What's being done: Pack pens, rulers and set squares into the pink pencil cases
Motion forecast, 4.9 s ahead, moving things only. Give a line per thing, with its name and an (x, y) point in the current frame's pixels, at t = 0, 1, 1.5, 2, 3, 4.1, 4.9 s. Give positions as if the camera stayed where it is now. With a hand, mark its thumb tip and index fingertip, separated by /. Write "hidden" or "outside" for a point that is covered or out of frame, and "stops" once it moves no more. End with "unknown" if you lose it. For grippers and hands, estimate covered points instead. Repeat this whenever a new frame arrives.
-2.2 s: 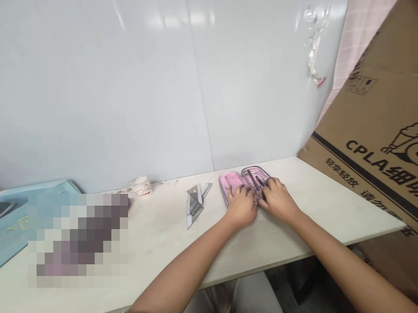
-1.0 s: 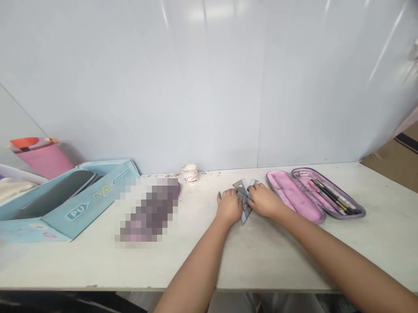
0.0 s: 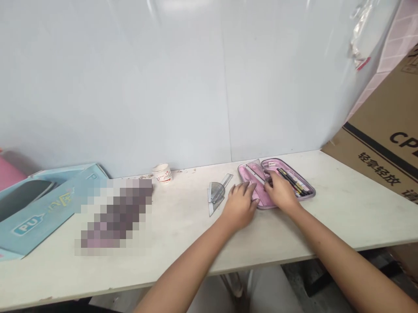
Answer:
narrow grey set square: (257, 176) (248, 186) (248, 186) (248, 186) (248, 186) (248, 186) hidden
grey straight ruler: (222, 189) (222, 189) (219, 194) (224, 185) (250, 179) stops
grey triangular set square: (214, 206) (214, 206) (214, 206) (212, 204) (208, 199) (213, 190) (254, 181)
grey protractor: (216, 191) (196, 193) stops
left hand: (257, 199)/(256, 184) (201, 195)/(201, 190) (216, 204)/(209, 197) (220, 197)/(221, 195) (233, 197)/(233, 190) (221, 191)/(213, 178) (244, 186)/(242, 181)
right hand: (266, 182)/(264, 172) (235, 192)/(236, 193) (212, 190)/(220, 186) (223, 185)/(223, 184) (252, 189)/(251, 186) (222, 200)/(217, 186) (258, 187)/(254, 179)

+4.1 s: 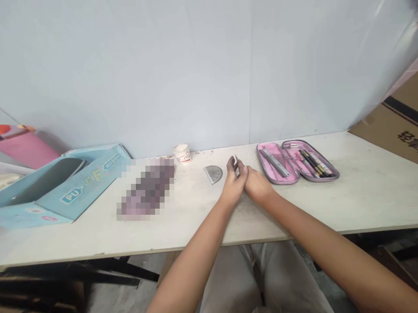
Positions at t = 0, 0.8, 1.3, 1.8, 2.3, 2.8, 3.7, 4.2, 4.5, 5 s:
pink embossed pencil case: (297, 163) (297, 163) (297, 163) (297, 163) (297, 163) (276, 172) (257, 165) (227, 169) (236, 176) (248, 183)
grey triangular set square: (236, 166) (275, 159) (273, 165) (273, 165) hidden hidden hidden hidden hidden hidden
grey protractor: (213, 174) (213, 174) (215, 175) (222, 173) (274, 162) (275, 184) hidden hidden hidden hidden
left hand: (246, 166)/(234, 155) (267, 163)/(262, 159) (201, 159)/(210, 165) (212, 161)/(218, 159) (257, 174)/(267, 163) (267, 195)/(272, 188) (283, 163)/(264, 154) (232, 152)/(221, 157) (259, 173)/(240, 166) (274, 181)/(257, 171)
right hand: (244, 176)/(238, 163) (280, 165)/(275, 157) (227, 177)/(228, 171) (228, 172)/(227, 171) (287, 157)/(289, 153) (316, 160)/(317, 158) (304, 156)/(298, 157) (250, 171)/(248, 177) (279, 177)/(279, 183) (268, 176)/(272, 178)

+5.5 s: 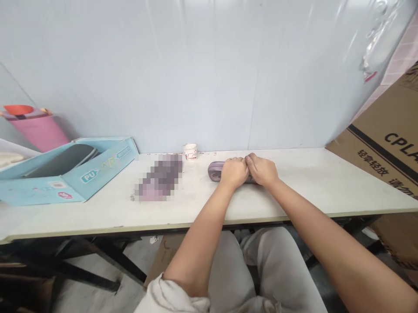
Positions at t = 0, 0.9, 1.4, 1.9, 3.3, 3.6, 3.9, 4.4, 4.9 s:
pink embossed pencil case: (238, 170) (253, 154) (270, 156) (256, 164) hidden (193, 174) stops
pink embossed pencil case: (159, 177) (159, 177) (159, 177) (159, 177) (176, 176) (229, 174) (260, 138) (256, 142) (268, 163)
left hand: (249, 165)/(246, 166) (229, 132)/(236, 139) (242, 142)/(244, 138) (254, 161)/(246, 155) (180, 169)/(181, 168) (239, 169)/(233, 164) (261, 135)/(251, 139) (237, 139)/(249, 140) unknown
right hand: (246, 159)/(248, 163) (264, 153)/(262, 154) (285, 153)/(284, 155) (264, 162)/(266, 163) (201, 143)/(191, 143) (257, 161)/(257, 165) (300, 126)/(290, 132) (271, 174)/(267, 177) (276, 156)/(271, 154)

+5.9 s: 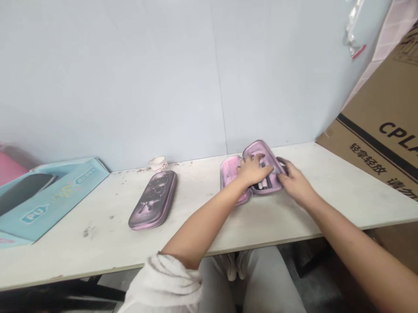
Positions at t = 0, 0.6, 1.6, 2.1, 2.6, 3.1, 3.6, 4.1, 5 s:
pink embossed pencil case: (251, 173) (223, 173) (260, 138) (232, 153) (219, 146) (258, 173) (285, 179) (279, 183) (240, 172)
bunch of pens and rulers: (263, 174) (190, 192) (190, 188) (190, 188) (190, 188) (190, 188) (190, 188) (190, 188) (194, 189)
left hand: (274, 167)/(264, 155) (214, 165)/(217, 159) (233, 162)/(235, 160) (217, 149)/(227, 149) (199, 144)/(208, 142) (265, 177)/(262, 160) (292, 187)/(288, 167) (293, 190)/(292, 175) (215, 166)/(216, 164)
right hand: (279, 175)/(276, 158) (213, 173)/(212, 162) (299, 141)/(294, 126) (259, 165)/(242, 169) (239, 184)/(244, 194) (302, 157)/(315, 165) (322, 159)/(327, 164) (318, 169)/(326, 180) (237, 174)/(242, 164)

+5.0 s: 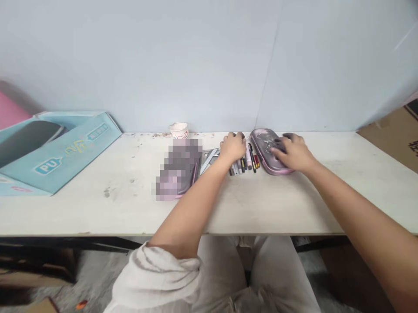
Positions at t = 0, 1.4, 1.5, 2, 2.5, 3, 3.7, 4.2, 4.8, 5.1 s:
pink and white pen: hidden (241, 150) (239, 149) (263, 137) (268, 148) (264, 151) (264, 150) (263, 150) (268, 151) (273, 146)
left hand: (244, 141)/(243, 138) (234, 141)/(235, 140) (233, 146)/(235, 144) (245, 146)/(241, 143) (246, 161)/(238, 167) (245, 160)/(241, 170) (244, 161)/(240, 167) (243, 160)/(240, 165) (232, 154)/(230, 156) (230, 154)/(235, 151)
right hand: (271, 153)/(275, 143) (237, 171)/(242, 170) (240, 170)/(242, 172) (270, 139)/(270, 152) (272, 151)/(270, 151) (271, 155)/(267, 153) (271, 153)/(268, 152) stops

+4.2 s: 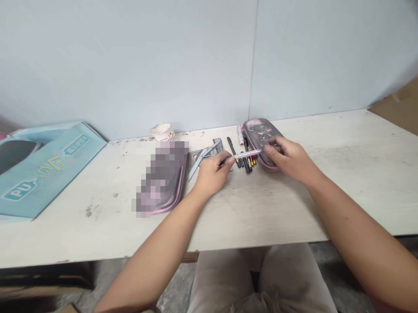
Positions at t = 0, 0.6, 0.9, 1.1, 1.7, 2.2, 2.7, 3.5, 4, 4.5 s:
pink embossed pencil case: (265, 143) (265, 143) (265, 143) (265, 143) (265, 143) (265, 143) (265, 143) (265, 143) (265, 143) (242, 150)
pink and white pen: (248, 154) (257, 152) (262, 146) (260, 145) (255, 151) (248, 152) (246, 155) (236, 163) (204, 188) (204, 188)
left hand: (234, 160)/(232, 166) (221, 155)/(220, 156) (219, 155)/(225, 150) (220, 153)/(224, 148) (233, 159)/(234, 165) (232, 160)/(232, 158) (228, 159)/(231, 156) (232, 160)/(235, 158) (224, 147)/(223, 138) (171, 160)/(162, 171)
right hand: (265, 149)/(263, 147) (267, 148)/(263, 145) (268, 147)/(263, 143) (267, 146)/(262, 143) (266, 149)/(260, 146) (263, 149)/(262, 148) (263, 150)/(268, 159) (262, 157)/(262, 155) (248, 154)/(254, 158) (245, 151)/(252, 145)

